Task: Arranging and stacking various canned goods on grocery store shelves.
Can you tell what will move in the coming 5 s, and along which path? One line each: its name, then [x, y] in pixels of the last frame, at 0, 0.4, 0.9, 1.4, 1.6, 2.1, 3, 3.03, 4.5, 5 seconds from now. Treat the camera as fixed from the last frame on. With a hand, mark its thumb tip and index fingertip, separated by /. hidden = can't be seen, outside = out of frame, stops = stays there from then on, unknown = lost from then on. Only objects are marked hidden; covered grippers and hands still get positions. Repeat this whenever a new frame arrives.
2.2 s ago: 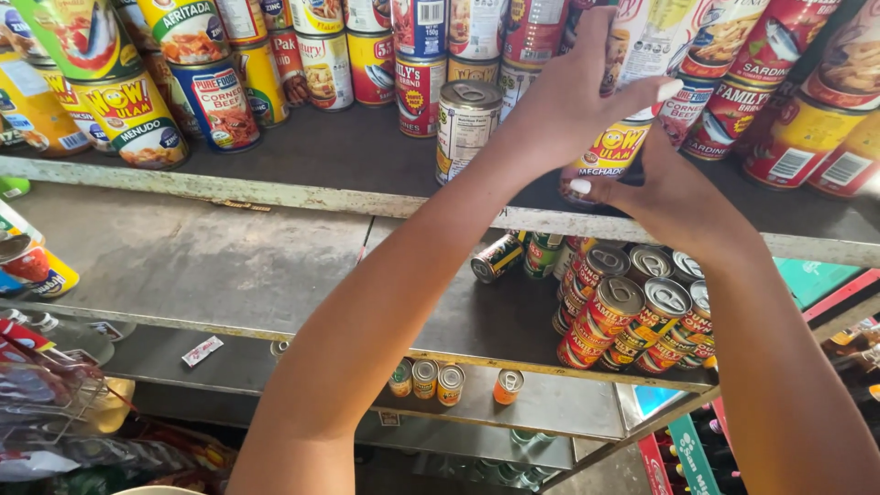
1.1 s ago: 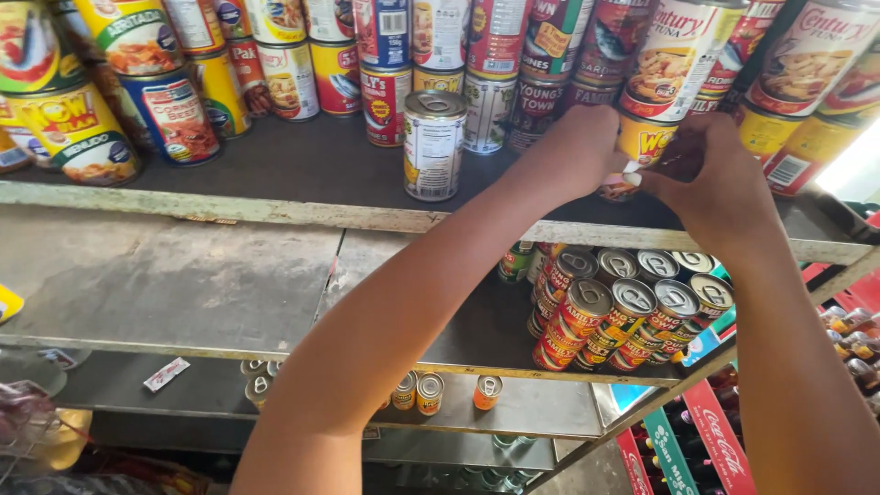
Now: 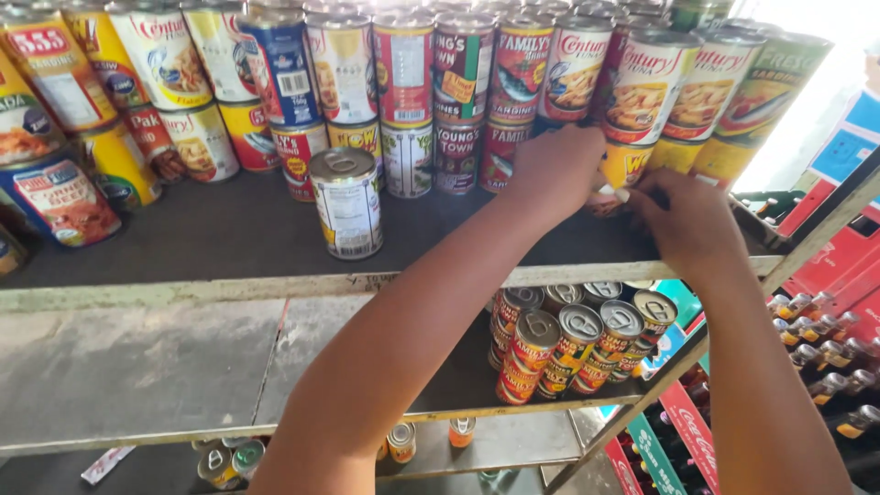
yellow Wow Ulam Mechado can: [617, 175] [619, 172] [547, 199] stops
white and red Century Tuna can: [643, 89] [647, 85] [558, 113] stops
white and green Young's Town mackerel can: [346, 205] [346, 205] [346, 205] [349, 203] [343, 204] [354, 204] [366, 206] [367, 206] [447, 119] [365, 96]
yellow Wow Ulam Afritada can: [14, 117] [14, 117] [14, 117] outside outside [248, 125] [357, 90] [355, 87] [366, 199] [377, 203]
left hand: [600, 178]/[591, 151] [599, 173]/[587, 156] [276, 124]/[265, 99] [51, 81]/outside [39, 92]/outside [263, 141]/[191, 71] [371, 142]/[297, 38] [372, 139]/[300, 38] [367, 234]/[327, 159] [359, 202]/[348, 144]
right hand: [632, 196]/[638, 196] [636, 194]/[642, 199] [439, 209]/[452, 169] [344, 231]/[366, 181] [339, 231]/[360, 180] [351, 232]/[392, 202] [356, 229]/[398, 197] [356, 230]/[399, 199] [421, 158]/[457, 113] [363, 147]/[380, 98]

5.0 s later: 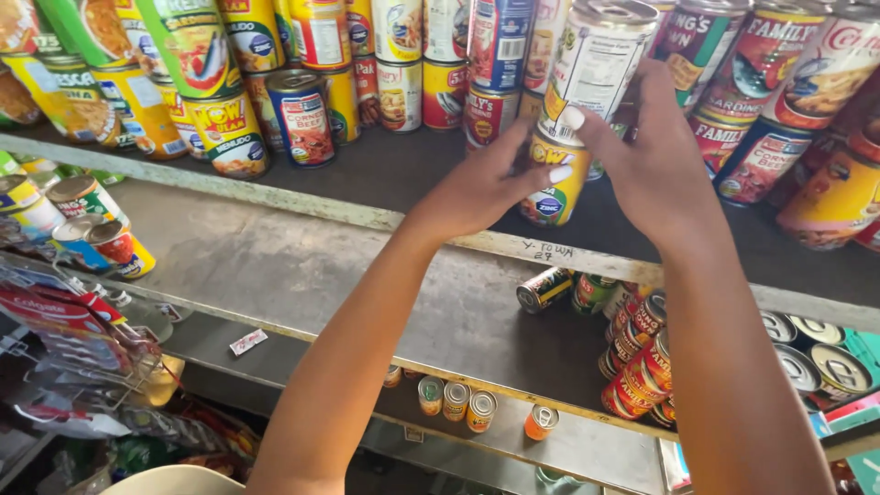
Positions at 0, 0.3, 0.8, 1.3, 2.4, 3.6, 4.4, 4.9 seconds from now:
white and green Young's Town mackerel can: [595, 69] [589, 70] [600, 68] [661, 76] [708, 178] [737, 192] [731, 198] [722, 194]
yellow Wow Ulam Afritada can: [554, 179] [552, 177] [550, 176] [551, 172] [647, 160] [676, 170] [674, 177] [674, 177]
blue Purefoods corned beef can: [301, 118] [301, 118] [301, 118] [301, 118] [301, 118] [301, 118] [407, 114] [498, 110]
left hand: [553, 173]/[551, 115] [559, 174]/[550, 102] [559, 171]/[553, 112] [553, 197]/[546, 136] [649, 194]/[626, 138] [670, 186]/[651, 107] [330, 111]/[287, 67] [520, 108]/[481, 26]
right hand: [582, 119]/[611, 72] [582, 116]/[602, 77] [588, 115]/[607, 72] [631, 119]/[668, 76] [689, 212]/[758, 141] [722, 205]/[779, 149] [720, 209]/[772, 151] [713, 211]/[754, 144]

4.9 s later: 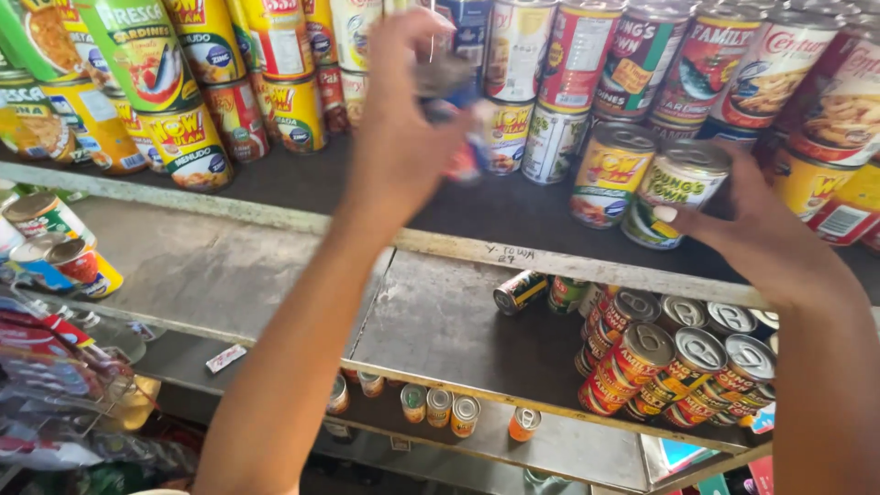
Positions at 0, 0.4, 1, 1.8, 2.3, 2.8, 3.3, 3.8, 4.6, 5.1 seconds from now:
white and green Young's Town mackerel can: [674, 194] [673, 199] [675, 200] [667, 204] [671, 203] [668, 213] [669, 205] [666, 209] [781, 151] [810, 118]
blue Purefoods corned beef can: [451, 121] [549, 175] [664, 66] [658, 82] [667, 75] [753, 100] [742, 98] [744, 90] [694, 192] [675, 203]
left hand: [475, 118]/[431, 41] [576, 191]/[543, 87] [692, 103]/[650, 28] [663, 143]/[635, 58] [667, 138]/[626, 53] [736, 171]/[703, 82] [718, 148]/[691, 76] [728, 160]/[694, 79] [691, 254]/[660, 159] [677, 253]/[636, 144]
right hand: [666, 211]/[700, 146] [668, 213]/[700, 145] [677, 213]/[703, 145] [673, 216]/[699, 150] [676, 214]/[698, 148] [677, 215]/[686, 165] [677, 217]/[686, 166] [669, 226]/[690, 166] [761, 166]/[817, 125] [805, 145]/[856, 99]

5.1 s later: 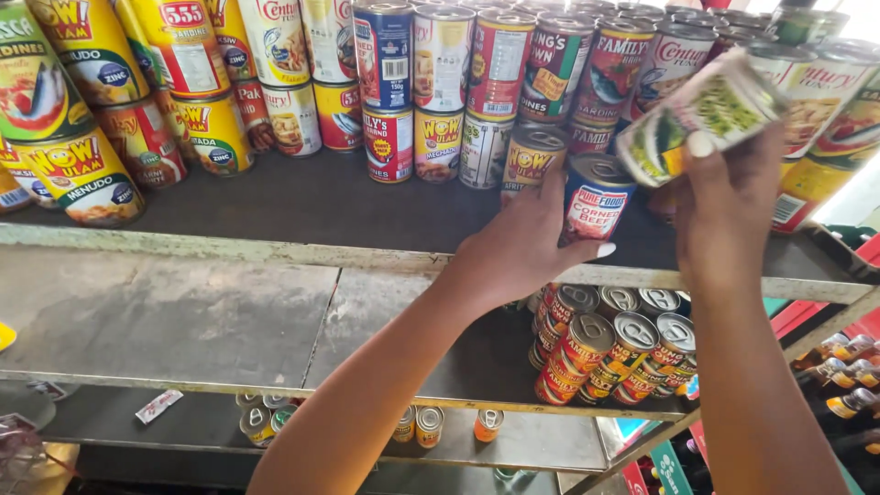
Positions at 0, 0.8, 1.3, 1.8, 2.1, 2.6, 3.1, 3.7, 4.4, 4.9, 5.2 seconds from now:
white and green Young's Town mackerel can: [701, 118] [636, 111] [662, 113] [695, 133] [731, 119] [726, 133] [733, 128] [592, 183] [653, 211] [675, 209] [678, 209]
yellow Wow Ulam Afritada can: [531, 165] [531, 165] [531, 165] [541, 176] [561, 89] [623, 122] [628, 114] [530, 100] [567, 101] [606, 96] [654, 96]
blue Purefoods corned beef can: [594, 206] [584, 211] [582, 221] [582, 221] [582, 221] [582, 221] [590, 219] [515, 199] [544, 194] [583, 189] [622, 183]
left hand: [604, 250]/[557, 149] [592, 252]/[560, 170] [564, 179]/[532, 149] [550, 196]/[537, 138] [573, 95]/[541, 33] [631, 174]/[625, 53] [627, 186]/[589, 76] [529, 177]/[492, 82] [553, 188]/[524, 146] [580, 196]/[553, 159] [619, 195]/[594, 148]
right hand: [700, 143]/[736, 100] [635, 132]/[650, 87] [660, 127]/[683, 87] [700, 142]/[712, 120] [732, 130]/[750, 111] [737, 137]/[760, 105] [733, 133]/[768, 99] [587, 197]/[616, 144] [647, 225]/[687, 168] [660, 220]/[712, 172] [658, 217]/[711, 178]

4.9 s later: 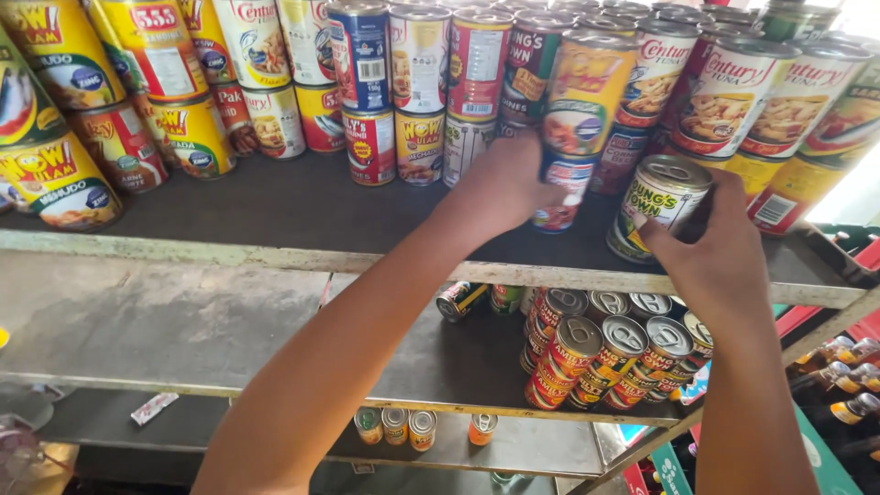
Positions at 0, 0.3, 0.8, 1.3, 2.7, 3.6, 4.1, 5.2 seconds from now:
white and green Young's Town mackerel can: [656, 209] [658, 209] [656, 208] [657, 215] [655, 214] [558, 203] [555, 205] [543, 193]
yellow Wow Ulam Afritada can: [584, 95] [634, 95] [664, 94] [663, 97] [664, 97] [647, 102] stops
blue Purefoods corned beef can: [562, 190] [603, 183] [619, 177] [616, 183] [614, 188] [606, 181] stops
white and yellow Century Tuna can: [256, 41] [256, 41] [256, 41] [256, 41] [256, 41] [256, 41] [256, 41] [242, 56]
left hand: [562, 196]/[535, 159] [602, 195]/[577, 148] [619, 197]/[602, 148] [632, 171]/[605, 143] [638, 165]/[606, 132] [217, 79]/[191, 45] [232, 110]/[219, 85] [251, 70]/[205, 30]
right hand: [641, 220]/[692, 172] [638, 218]/[692, 178] [638, 219]/[696, 178] [643, 227]/[686, 177] [644, 229]/[686, 177] [549, 221]/[587, 172] [564, 217]/[584, 172] [532, 212]/[543, 164]

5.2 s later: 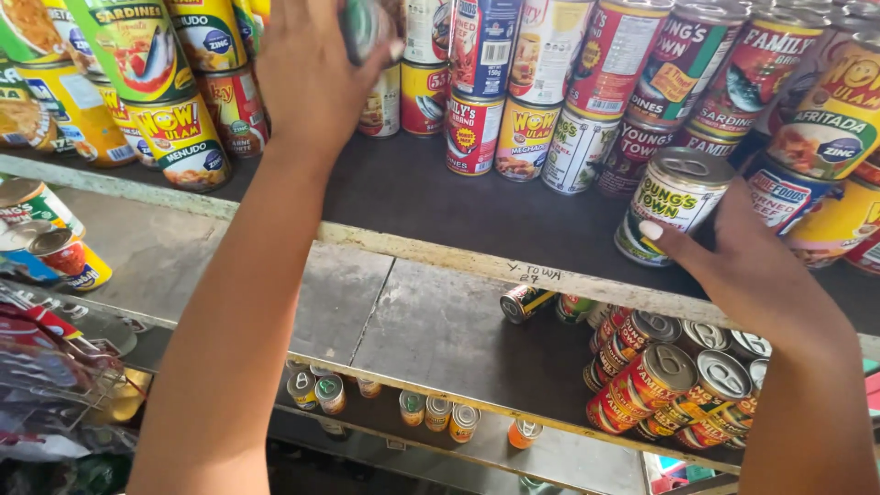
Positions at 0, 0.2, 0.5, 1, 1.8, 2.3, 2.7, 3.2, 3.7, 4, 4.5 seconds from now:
white and green Young's Town mackerel can: [671, 208] [671, 211] [671, 211] [675, 212] [660, 101] [666, 102] [659, 106] [523, 179] [569, 202] stops
white and yellow Century Tuna can: [366, 28] [349, 43] [542, 139] [605, 206] [608, 213] [611, 211] [604, 228] [614, 198] [667, 89] [627, 92] [621, 93]
left hand: [375, 43]/outside [374, 34]/[328, 13] [574, 128]/[509, 37] [623, 256]/[602, 125] [620, 234]/[596, 154] [622, 227]/[598, 148] [671, 145]/[624, 60] [536, 192]/[505, 118] [580, 226]/[557, 147] [571, 227]/[556, 156] [574, 226]/[557, 160]
right hand: [656, 227]/[674, 175] [654, 228]/[674, 176] [656, 233]/[677, 178] [654, 261]/[689, 183] [628, 172]/[670, 94] [633, 173]/[680, 80] [623, 188]/[659, 97] [603, 247]/[615, 196] [627, 145]/[662, 82] [592, 150]/[614, 86] [584, 170]/[612, 80]

